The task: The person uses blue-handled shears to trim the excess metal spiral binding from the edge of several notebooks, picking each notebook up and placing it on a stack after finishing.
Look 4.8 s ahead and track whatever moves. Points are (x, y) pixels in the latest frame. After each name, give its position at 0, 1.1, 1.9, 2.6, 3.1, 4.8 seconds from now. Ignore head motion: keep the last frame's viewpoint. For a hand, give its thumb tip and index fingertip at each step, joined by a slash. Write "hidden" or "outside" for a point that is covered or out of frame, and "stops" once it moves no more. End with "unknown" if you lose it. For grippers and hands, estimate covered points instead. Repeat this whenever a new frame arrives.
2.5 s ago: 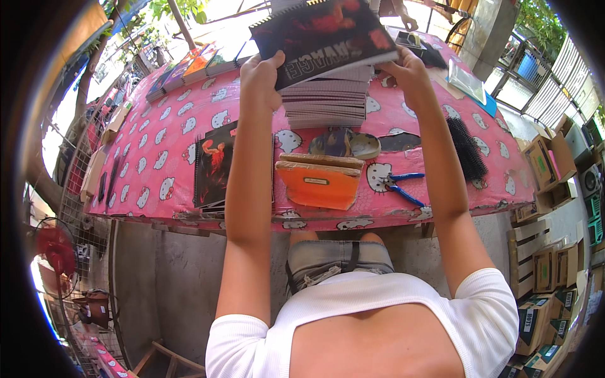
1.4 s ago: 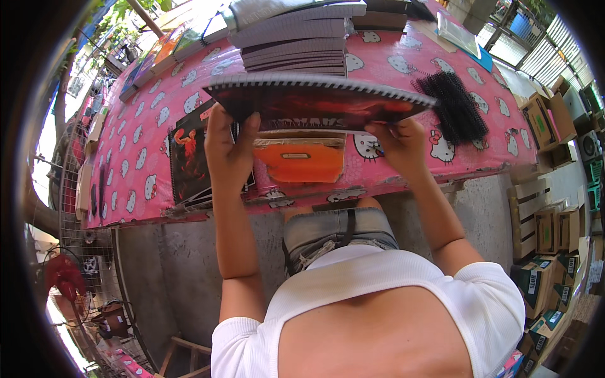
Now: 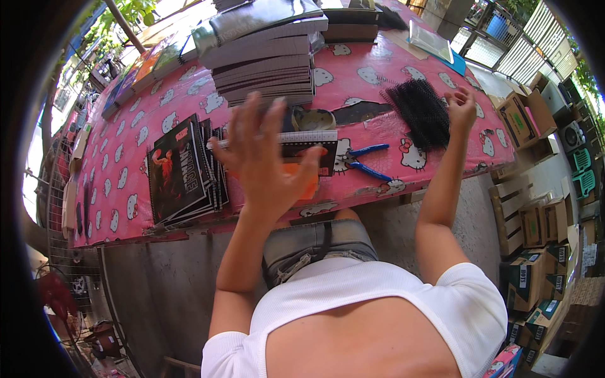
black spiral notebook with red figure: (298, 151) (269, 160) (266, 163) (265, 163) (269, 161) (276, 146)
small blue and beige shoe: (310, 119) (310, 119) (310, 119) (310, 119) (297, 106) (257, 116)
black spiral coil: (440, 99) (418, 98) (347, 144) (342, 147) (358, 145) (289, 126)
left hand: (295, 139)/(260, 104) (319, 147)/(310, 139) (317, 151)/(307, 139) (312, 151)/(302, 141) (314, 148)/(296, 139) (244, 144)/(220, 134)
right hand: (447, 89)/(457, 90) (434, 99)/(442, 83) (344, 140)/(340, 127) (346, 174)/(339, 164) (330, 120)/(319, 102) (289, 119)/(273, 97)

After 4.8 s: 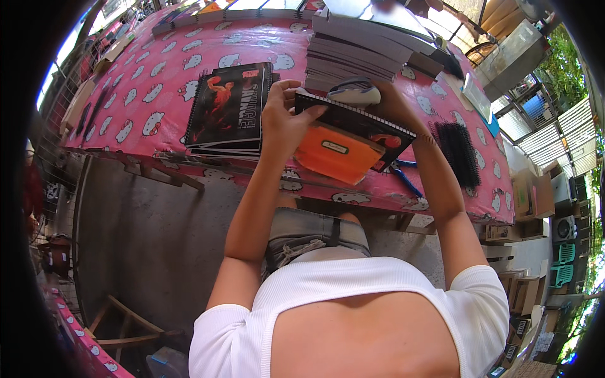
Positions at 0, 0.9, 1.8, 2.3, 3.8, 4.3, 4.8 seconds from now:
black spiral notebook with red figure: (354, 126) (326, 111) (332, 129) (225, 80) (232, 107) stops
black spiral notebook with red figure: (373, 14) (373, 14) (373, 14) (373, 14) (332, 132) (341, 129) (336, 133)
blue-handled shears: (402, 173) (401, 170) (375, 194) (411, 170) stops
small blue and beige shoe: (354, 93) (376, 122) stops
black spiral coil: (369, 115) (383, 127) (381, 136) (254, 72) hidden hidden hidden
black spiral coil: hidden hidden hidden hidden hidden (466, 133) (482, 124)
left hand: (322, 111)/(302, 91) (352, 181)/(368, 160) (356, 163)/(354, 159) outside (302, 119)/(282, 103) (380, 134)/(386, 108) (391, 140)/(383, 130)
right hand: (362, 110)/(356, 86) (395, 183)/(409, 162) (388, 197)/(376, 191) (411, 112)/(417, 93) (381, 167)/(396, 147) (470, 133)/(473, 131) (488, 118)/(503, 116)

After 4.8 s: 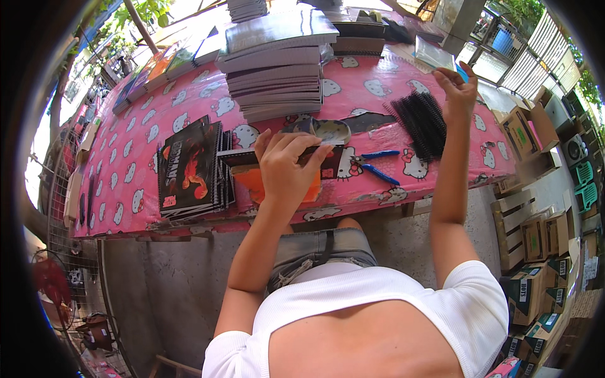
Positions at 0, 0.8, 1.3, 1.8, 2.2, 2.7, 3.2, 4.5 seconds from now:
black spiral notebook with red figure: (279, 159) (279, 161) (279, 161) (276, 161) (284, 162) (288, 159) (292, 162) (208, 161)
small blue and beige shoe: (319, 130) (319, 130) (319, 130) (319, 130) (302, 127) (329, 125) (337, 98) (311, 135)
black spiral coil: (437, 83) (367, 140) (374, 141) (361, 148) (364, 153) (339, 148) (323, 146) (256, 139)
left hand: (327, 147)/(316, 141) (331, 149)/(321, 142) (327, 150)/(317, 142) (326, 158)/(315, 148) (323, 161)/(308, 144) (323, 158)/(303, 145) (284, 157)/(265, 145) (243, 195)/(229, 196)
right hand: (439, 73)/(457, 64) (351, 147)/(347, 139) (349, 144)/(342, 129) (351, 166)/(348, 149) (336, 138)/(331, 121) (358, 139)/(346, 118) (330, 138)/(314, 114) (373, 177)/(383, 153)

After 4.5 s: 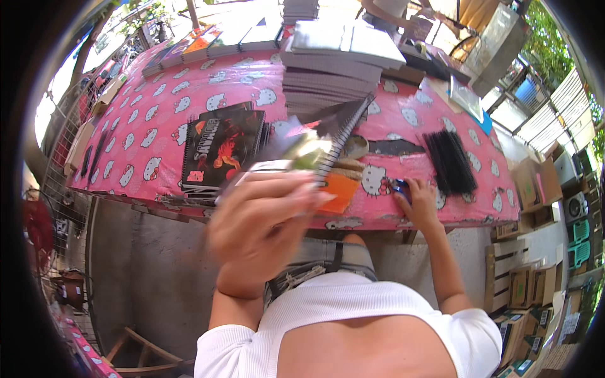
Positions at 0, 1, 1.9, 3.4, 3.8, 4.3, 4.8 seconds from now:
black spiral notebook with red figure: (298, 146) (305, 158) (305, 158) (213, 142) stops
black spiral notebook with red figure: (345, 40) (345, 40) (345, 40) (341, 34) (331, 127) (344, 136) (326, 165)
blue-handled shears: (401, 187) (364, 210) (364, 209) (395, 184) stops
black spiral coil: (342, 140) (349, 167) (349, 165) hidden hidden hidden hidden
left hand: (310, 189)/(302, 187) (335, 195)/(334, 188) (329, 198)/(333, 190) (256, 156)/(245, 140) (291, 136)/(283, 119) (285, 139)/(267, 115) (268, 142)/(249, 124)
right hand: (395, 199)/(407, 178) (365, 225)/(368, 201) (364, 217)/(373, 198) (367, 55)/(363, 49) (381, 157)/(395, 129) (384, 165)/(388, 156) (358, 193)/(382, 161)

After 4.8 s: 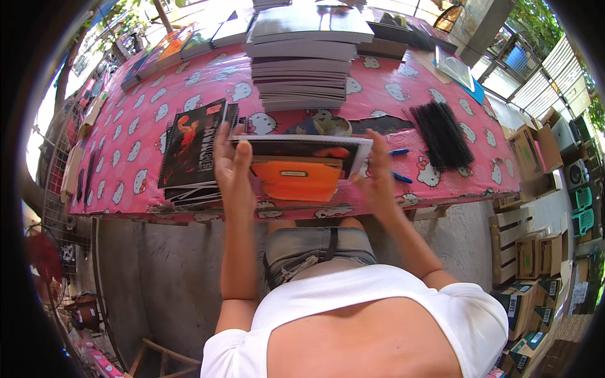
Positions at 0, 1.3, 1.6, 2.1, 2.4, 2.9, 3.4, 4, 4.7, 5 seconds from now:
black spiral notebook with red figure: (302, 154) (292, 153) (294, 153) (289, 153) (288, 157) (295, 158) (308, 158) (310, 150) stops
small blue and beige shoe: (320, 127) (320, 127) (320, 127) (320, 127) (320, 127) (329, 106) (389, 101) (329, 106) (309, 93) (332, 115)
black spiral coil: hidden (378, 146) (377, 147) (374, 149) (366, 154) (388, 151) (377, 148) (332, 135) (312, 137) (311, 136)
left hand: (237, 140)/(220, 123) (349, 153)/(345, 138) (346, 152)/(338, 138) (343, 154)/(336, 144) (337, 156)/(327, 144) (336, 153)/(320, 144) (331, 152)/(313, 137) (291, 144)/(266, 129) (261, 147)/(243, 127) (263, 143)/(255, 132)
right hand: (344, 178)/(365, 142) (372, 149)/(367, 139) (369, 148)/(364, 139) (361, 152)/(364, 142) (369, 176)/(366, 162) (343, 125)/(342, 111) (366, 135)/(357, 108) (339, 129)/(324, 106) (302, 125)/(290, 105) (340, 138)/(340, 113)

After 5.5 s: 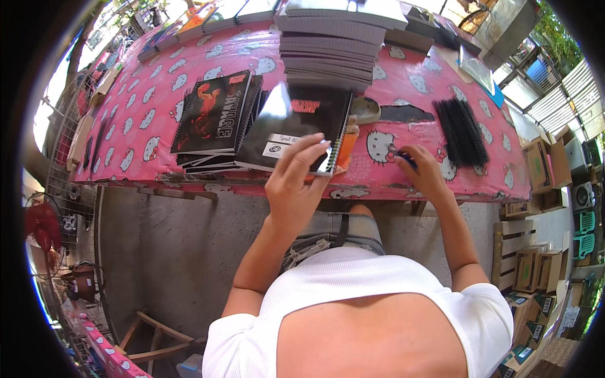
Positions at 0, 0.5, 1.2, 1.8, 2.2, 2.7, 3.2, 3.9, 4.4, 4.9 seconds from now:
black spiral notebook with red figure: (296, 128) (300, 130) (181, 111) (205, 111) stops
black spiral notebook with red figure: (342, 8) (342, 8) (342, 8) (405, 0) (334, 111) (334, 126) (319, 128) (323, 127) (331, 128) (332, 132)
blue-handled shears: (404, 157) (354, 183) (400, 165) stops
small blue and beige shoe: (364, 111) (364, 111) (364, 111) (364, 111) (364, 111) (364, 111) (364, 111) (364, 111) (364, 111) (436, 87)
black spiral coil: (341, 130) (344, 137) (201, 97) hidden hidden hidden hidden hidden hidden hidden
black spiral coil: hidden hidden hidden hidden hidden (444, 110) (417, 123) (410, 128) (421, 137) (425, 134)
left hand: (334, 169)/(331, 159) (323, 170)/(326, 163) (168, 22)/(174, 10) (228, 47)/(224, 41) (296, 122)/(273, 97) (312, 130)/(257, 99) (377, 134)/(376, 104) (378, 130)/(369, 117) (380, 130)/(367, 99) (373, 132)/(358, 120)
right hand: (396, 166)/(400, 149) (357, 192)/(353, 174) (436, 48)/(436, 47) (423, 22)/(434, 16) (361, 134)/(364, 108) (425, 116)/(433, 106) (414, 128)/(411, 112) (399, 133)/(401, 123) (399, 158)/(394, 148) (408, 109)/(402, 84)

